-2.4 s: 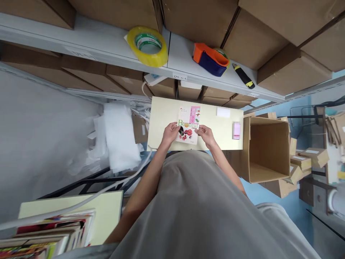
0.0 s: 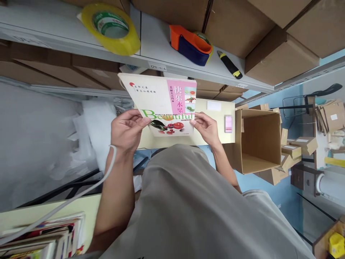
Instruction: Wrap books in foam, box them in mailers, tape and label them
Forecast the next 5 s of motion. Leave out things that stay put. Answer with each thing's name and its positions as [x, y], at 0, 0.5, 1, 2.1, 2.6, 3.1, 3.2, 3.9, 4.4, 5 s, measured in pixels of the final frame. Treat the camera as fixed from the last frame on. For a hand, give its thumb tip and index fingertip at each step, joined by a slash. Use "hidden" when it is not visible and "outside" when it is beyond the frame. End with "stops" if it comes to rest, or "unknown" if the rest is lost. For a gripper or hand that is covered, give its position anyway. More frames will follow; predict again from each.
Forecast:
white and pink book with fruit cover: [164, 106] [169, 107] [172, 124] [170, 121] [183, 111] [183, 114] [178, 116] [152, 106] [151, 109] [151, 109]
left hand: [151, 119]/[143, 113] [156, 119]/[146, 112] [159, 124]/[152, 121] [153, 122]/[151, 122] [186, 129]/[191, 125] [175, 124]/[179, 117] [167, 123]/[169, 115] [147, 121]/[146, 116] [127, 157]/[125, 154] [100, 157]/[99, 156]
right hand: [189, 122]/[188, 115] [195, 123]/[192, 117] [196, 125]/[193, 121] [188, 119]/[187, 127] [178, 119]/[174, 122] [179, 124]/[179, 124] [179, 125]/[180, 124] [164, 115]/[165, 111] [148, 137]/[149, 136] [92, 149]/[103, 146]

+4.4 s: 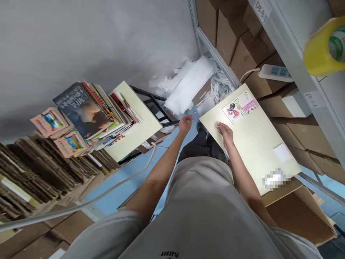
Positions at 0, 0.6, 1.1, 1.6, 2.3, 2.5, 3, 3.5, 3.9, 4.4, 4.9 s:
thin white foam sheet: hidden hidden [176, 92] [170, 91] [190, 96] [195, 92] [205, 101] [242, 133] [243, 137] [247, 138] [251, 142]
left hand: [191, 120]/[192, 116] [179, 101]/[179, 100] [171, 95]/[168, 90] [174, 95]/[175, 95] [181, 87]/[182, 89] [181, 81]/[185, 83] [214, 102]/[217, 99] [239, 149]/[248, 147] [238, 149]/[245, 140] [233, 139]/[237, 139] [234, 144]/[238, 144]
right hand: [219, 125]/[218, 124] [188, 99]/[191, 101] [176, 90]/[177, 91] [171, 88]/[175, 92] [192, 89]/[195, 93] [204, 93]/[209, 99] [212, 106]/[214, 105] [261, 157]/[251, 148] [254, 156]/[259, 155] [255, 158]/[259, 154] [269, 156]/[265, 155]

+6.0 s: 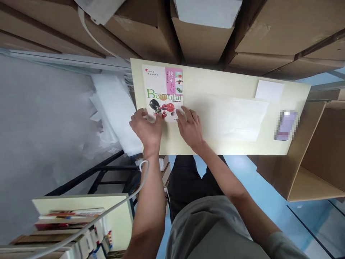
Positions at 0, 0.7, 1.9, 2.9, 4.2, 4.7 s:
white and pink book with fruit cover: [164, 94] [179, 105] [217, 117] stops
thin white foam sheet: [224, 119] [224, 119] [224, 119] [193, 114] [204, 113] [206, 114]
left hand: [159, 116]/[145, 109] [173, 125]/[160, 131] [194, 120]/[183, 116] [204, 127]/[202, 125] [203, 123]/[200, 121] [211, 130]/[207, 126]
right hand: [178, 121]/[174, 111] [198, 112]/[192, 109] [258, 124]/[258, 122] [237, 121]/[236, 118] [236, 120]/[236, 118] [230, 121]/[228, 113]

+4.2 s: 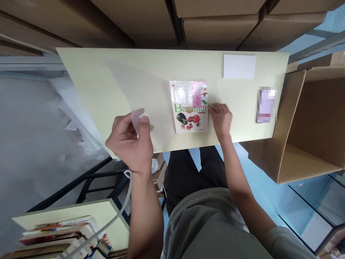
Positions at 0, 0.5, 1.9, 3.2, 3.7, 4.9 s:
white and pink book with fruit cover: [190, 107] [190, 107] [190, 107] [187, 105] [188, 102] [120, 96]
thin white foam sheet: [156, 104] [158, 105] [194, 105] [192, 102] [190, 101] [116, 95]
left hand: [145, 115]/[144, 113] [159, 123]/[158, 119] [211, 114]/[206, 103] [199, 113]/[183, 105] [198, 115]/[185, 104] [107, 107]/[101, 95]
right hand: [211, 108]/[210, 106] [201, 110]/[199, 101] [212, 104]/[211, 108] [204, 106]/[205, 107] [201, 105]/[206, 106] [138, 99]/[144, 94]

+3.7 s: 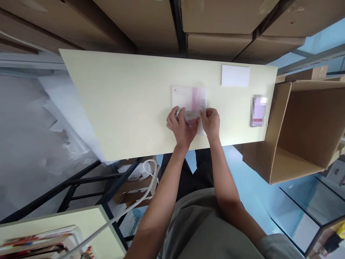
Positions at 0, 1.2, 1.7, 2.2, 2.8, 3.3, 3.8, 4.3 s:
white and pink book with fruit cover: [188, 106] [120, 99] [119, 90] [112, 92] stops
thin white foam sheet: [190, 105] [120, 98] [119, 89] [112, 92] stops
left hand: [196, 118]/[185, 108] [107, 109]/[102, 96] [106, 97]/[100, 87] [81, 180]/[84, 168] outside outside outside outside
right hand: [200, 110]/[204, 110] [139, 102]/[145, 97] [136, 99]/[137, 88] [96, 157]/[108, 124] outside outside outside outside

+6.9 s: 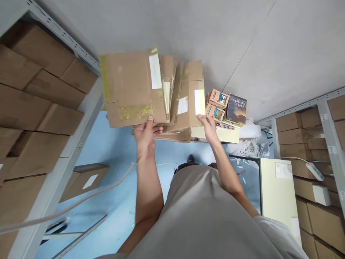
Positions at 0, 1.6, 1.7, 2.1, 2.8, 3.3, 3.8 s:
small cardboard mailer box: [191, 96] [308, 204] [312, 204] [308, 202] [318, 217] [314, 214] [313, 215]
left hand: [152, 114]/[155, 123] [302, 174]/[295, 168] [307, 181]/[301, 175] [303, 185]/[299, 177] [304, 191]/[302, 191] [300, 195]/[304, 192] [303, 208]/[300, 202]
right hand: [197, 114]/[196, 118] [323, 233]/[309, 238] [323, 235]/[309, 237] [314, 228]/[302, 223] [321, 241]/[314, 243] [312, 237]/[307, 234] [301, 222]/[300, 221]

